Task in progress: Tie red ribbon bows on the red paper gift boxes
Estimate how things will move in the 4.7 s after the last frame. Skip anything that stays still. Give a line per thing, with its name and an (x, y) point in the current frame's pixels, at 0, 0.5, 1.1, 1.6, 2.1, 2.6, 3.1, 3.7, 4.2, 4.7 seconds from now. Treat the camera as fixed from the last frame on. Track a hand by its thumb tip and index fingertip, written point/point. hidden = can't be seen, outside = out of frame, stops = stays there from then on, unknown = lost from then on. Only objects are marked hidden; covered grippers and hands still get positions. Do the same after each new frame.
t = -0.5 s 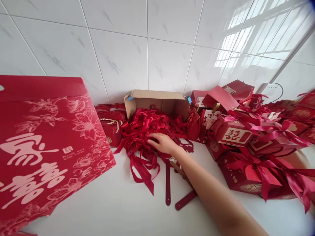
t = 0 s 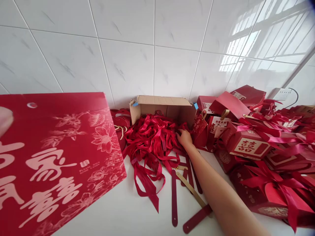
red floral gift box with Chinese characters: hidden (119, 153) (153, 156) (157, 159) (154, 163) (149, 160) (156, 164) (151, 166) (153, 163) (153, 159)
dark red handle strap: hidden hidden (137, 150) (111, 162) (111, 210) (126, 190) (135, 164) (135, 193) (137, 164) (132, 193)
small gold fastener pin: hidden hidden hidden hidden hidden (160, 168) (155, 162) hidden hidden hidden
right hand: (176, 132)/(178, 130) (181, 123)/(181, 125) (176, 132)/(162, 131) (169, 149)/(156, 140) (174, 153)/(170, 146) (179, 175)/(157, 200) (171, 163)/(155, 174) (163, 179)/(148, 188) (162, 164)/(150, 173) (172, 189)/(166, 204)

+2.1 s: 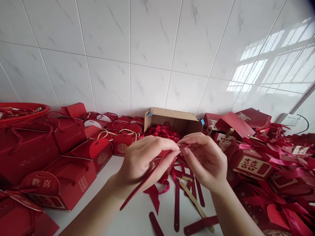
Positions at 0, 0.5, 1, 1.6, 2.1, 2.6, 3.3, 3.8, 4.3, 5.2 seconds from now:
red floral gift box with Chinese characters: (161, 167) (156, 164) (163, 169) (160, 169) (163, 167) (161, 165) (159, 147) (173, 161) (172, 170) (174, 167)
dark red handle strap: (147, 178) (156, 168) (160, 154) (159, 174) (158, 157) (158, 172) (183, 154) (178, 152) (174, 154) (168, 161)
small gold fastener pin: hidden (178, 158) (174, 154) hidden hidden hidden hidden (194, 153) (186, 153) (181, 153)
left hand: (173, 153)/(180, 152) (173, 161)/(185, 157) (171, 156)/(178, 153) (169, 161)/(167, 165) (160, 156)/(164, 160) (161, 153)/(161, 147) (155, 133)/(149, 128) (158, 131)/(148, 115) (154, 138)/(164, 139) (164, 147)/(158, 126)
right hand: (186, 151)/(185, 144) (190, 165)/(177, 173) (184, 158)/(175, 159) (178, 167)/(168, 170) (176, 160)/(168, 163) (184, 174)/(181, 180) (193, 156)/(196, 159) (196, 159)/(199, 163) (189, 159)/(190, 164) (181, 158)/(185, 162)

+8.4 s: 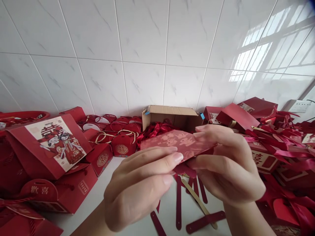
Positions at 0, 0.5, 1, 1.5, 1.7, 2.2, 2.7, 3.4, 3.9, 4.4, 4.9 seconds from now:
red floral gift box with Chinese characters: (175, 144) (169, 140) (165, 142) (166, 165) (162, 165) (173, 156) (170, 165) (168, 164) (167, 167) (176, 162) (162, 166)
dark red handle strap: (180, 170) (175, 164) (171, 163) (155, 182) (152, 193) (150, 203) (165, 182) (164, 187) (173, 175) (190, 170) (182, 187)
small gold fastener pin: hidden hidden hidden (184, 149) hidden hidden hidden (184, 167) hidden hidden hidden
left hand: (163, 172)/(183, 180) (161, 163)/(168, 180) unknown
right hand: (195, 159)/(190, 166) (191, 161)/(181, 161) (186, 154)/(178, 158) (190, 154)/(190, 157) (185, 166)/(181, 173) (189, 178)/(177, 185) (181, 173)/(176, 181) (197, 168)/(190, 181) (198, 158)/(197, 160) (196, 169)/(197, 168) (186, 180)/(186, 182)

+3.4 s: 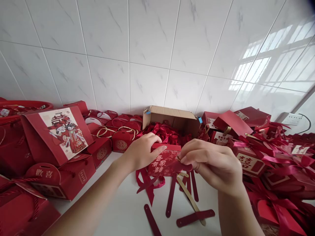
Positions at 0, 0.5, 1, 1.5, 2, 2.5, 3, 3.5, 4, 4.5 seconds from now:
red floral gift box with Chinese characters: (165, 160) (163, 163) (173, 158) (160, 161) (158, 164) (156, 162) (155, 161) (158, 145) (160, 158) (162, 159)
dark red handle strap: (161, 173) (169, 166) (185, 167) (176, 181) (180, 171) (177, 169) (177, 169) (166, 136) (160, 151) (161, 149)
small gold fastener pin: (179, 158) hidden hidden hidden hidden hidden hidden hidden (170, 144) (170, 141)
left hand: (165, 147)/(163, 144) (159, 148)/(167, 147) (177, 167)/(165, 165) (153, 152)/(166, 147) (157, 146)/(156, 143) (152, 146)/(153, 145) (151, 143)/(151, 143) (153, 129)/(152, 130) (155, 134)/(157, 137) (158, 138)/(160, 141)
right hand: (190, 160)/(184, 168) (192, 153)/(191, 155) (190, 167)/(191, 166) (180, 176)/(180, 177) (167, 155)/(165, 157) (164, 155)/(162, 156) (162, 147)/(163, 147) (172, 136)/(173, 136) (174, 147)/(174, 149) (172, 147)/(172, 147)

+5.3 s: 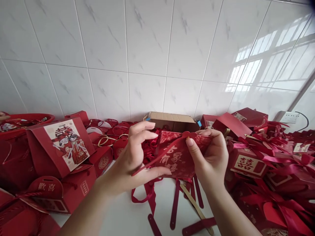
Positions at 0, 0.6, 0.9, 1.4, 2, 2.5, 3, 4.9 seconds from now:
red floral gift box with Chinese characters: (176, 155) (164, 168) (168, 162) (170, 160) (168, 157) (174, 157) (174, 158) hidden
dark red handle strap: (161, 154) (141, 147) (148, 171) (148, 164) (158, 189) (163, 192) (162, 178) hidden
right hand: (189, 139)/(201, 137) (167, 180)/(177, 176) (169, 177)/(177, 176) (172, 171)/(183, 170) (179, 169)/(190, 172) (187, 173)/(197, 187) (183, 168)/(197, 176) outside

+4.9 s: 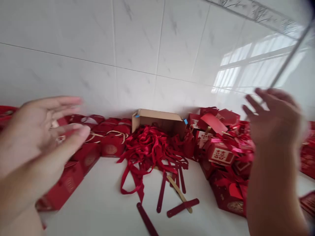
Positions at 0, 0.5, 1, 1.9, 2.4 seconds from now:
red gift box with wedding couple picture: hidden (51, 146) (153, 172) (108, 165) (115, 174)

